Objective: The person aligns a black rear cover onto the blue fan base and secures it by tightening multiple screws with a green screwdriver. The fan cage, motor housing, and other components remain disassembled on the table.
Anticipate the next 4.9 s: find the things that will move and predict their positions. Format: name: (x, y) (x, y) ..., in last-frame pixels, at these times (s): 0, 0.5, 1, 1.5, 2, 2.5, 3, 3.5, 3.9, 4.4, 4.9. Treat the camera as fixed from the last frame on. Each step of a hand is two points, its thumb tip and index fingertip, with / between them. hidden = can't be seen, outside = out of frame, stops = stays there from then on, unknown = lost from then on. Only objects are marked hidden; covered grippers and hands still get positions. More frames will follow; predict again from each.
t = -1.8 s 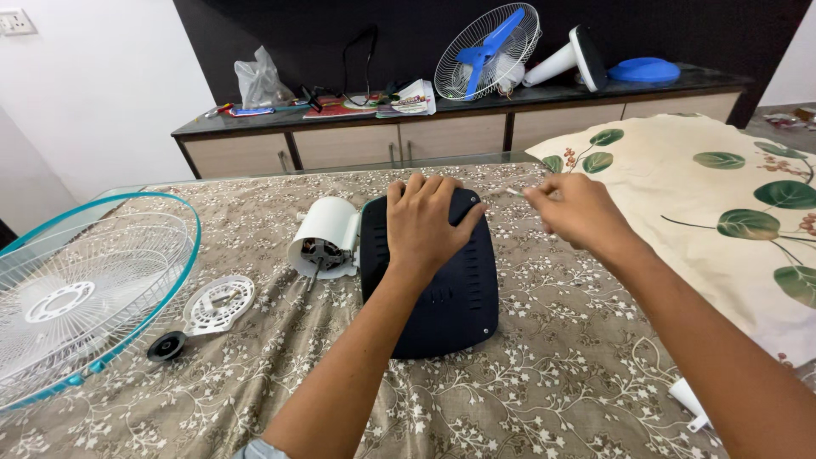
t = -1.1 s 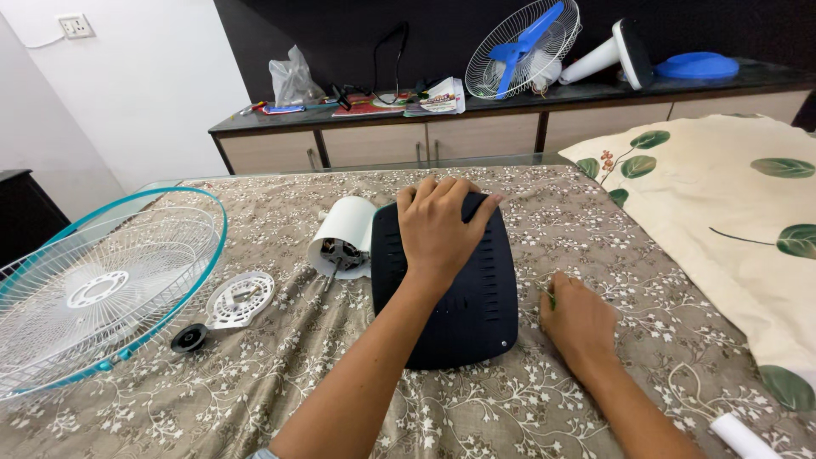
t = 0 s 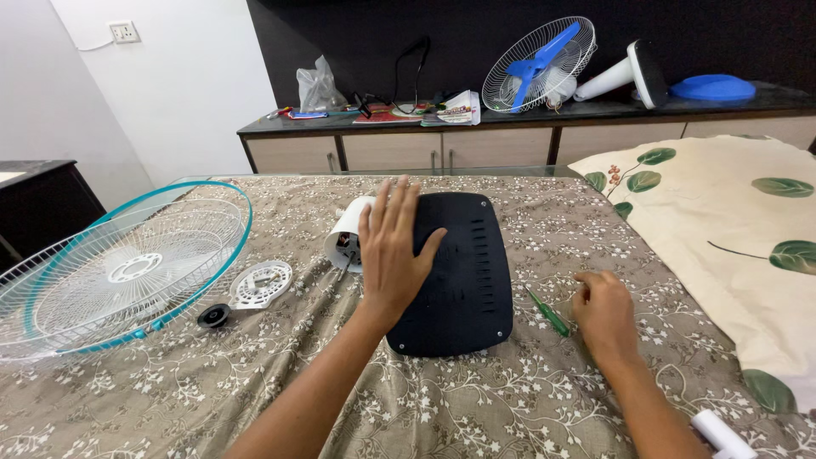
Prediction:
fan base with black cover: (445, 275) (435, 273) (432, 275) (427, 274) (427, 274) (424, 273) (437, 275) (426, 272) stops
green screwdriver: (548, 312) (548, 312) (548, 312) (548, 312) (548, 312) (548, 312) (548, 312) (548, 312) (538, 314) (506, 233) (390, 233)
small silver screw: (575, 278) (554, 248) (376, 223) (366, 224) hidden hidden hidden (372, 220) stops
left hand: (440, 229)/(411, 186) (392, 254)/(365, 220) (392, 258)/(365, 222) (390, 261)/(360, 221) (390, 259)/(363, 224) (389, 257)/(361, 220) (395, 267)/(371, 230) (390, 257)/(361, 220) stops
right hand: (581, 292)/(575, 279) (555, 259)/(551, 244) (380, 226)/(374, 187) (371, 225)/(375, 186) (369, 220)/(376, 183) (368, 222)/(371, 216) (363, 221)/(368, 213) (527, 262)/(533, 260) (539, 321)/(555, 321) (507, 252)/(504, 230) (390, 234)/(394, 227)

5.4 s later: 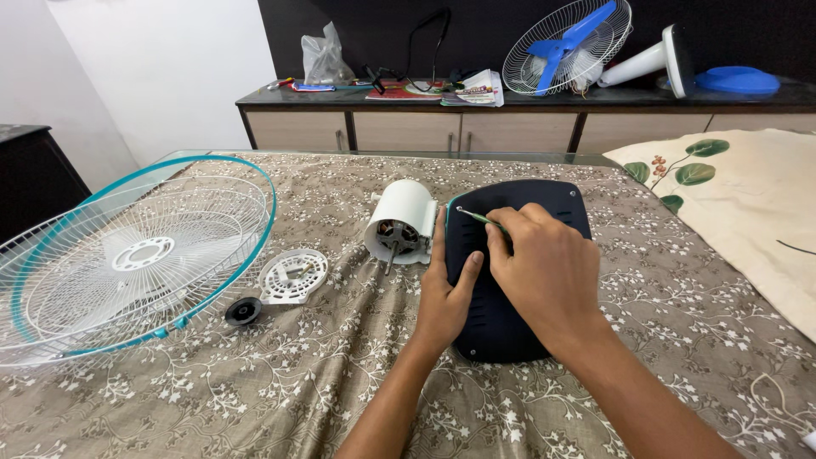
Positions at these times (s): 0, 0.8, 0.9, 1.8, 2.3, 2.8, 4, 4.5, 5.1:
green screwdriver: (492, 223) (478, 214) (478, 215) (487, 214) stops
right hand: (490, 227)/(495, 221) (484, 224)/(498, 220) (480, 220)/(499, 208) (482, 210)/(502, 223) (490, 225)/(489, 217) (479, 202)/(489, 203) (486, 217)/(495, 207) (487, 235)/(490, 227) (478, 219)/(498, 215)

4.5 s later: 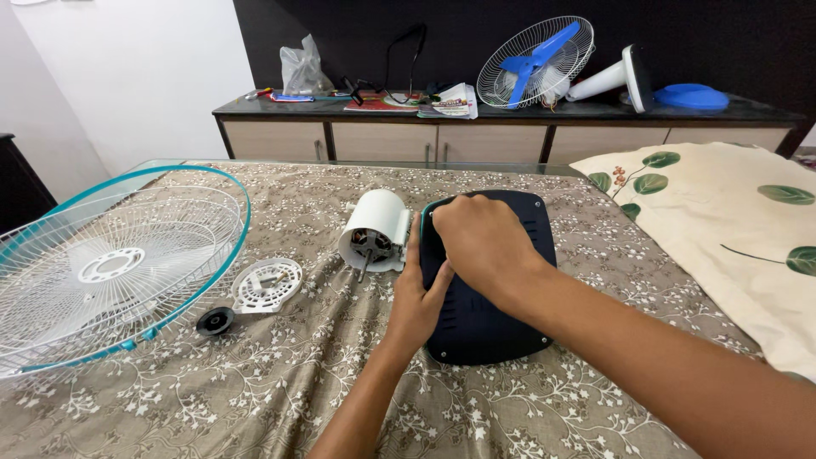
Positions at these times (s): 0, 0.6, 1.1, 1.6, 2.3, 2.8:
right hand: (455, 241)/(457, 233) (446, 226)/(466, 221) (462, 239)/(462, 228) (442, 217)/(463, 213) (463, 222)/(461, 218) (453, 216)/(464, 210)

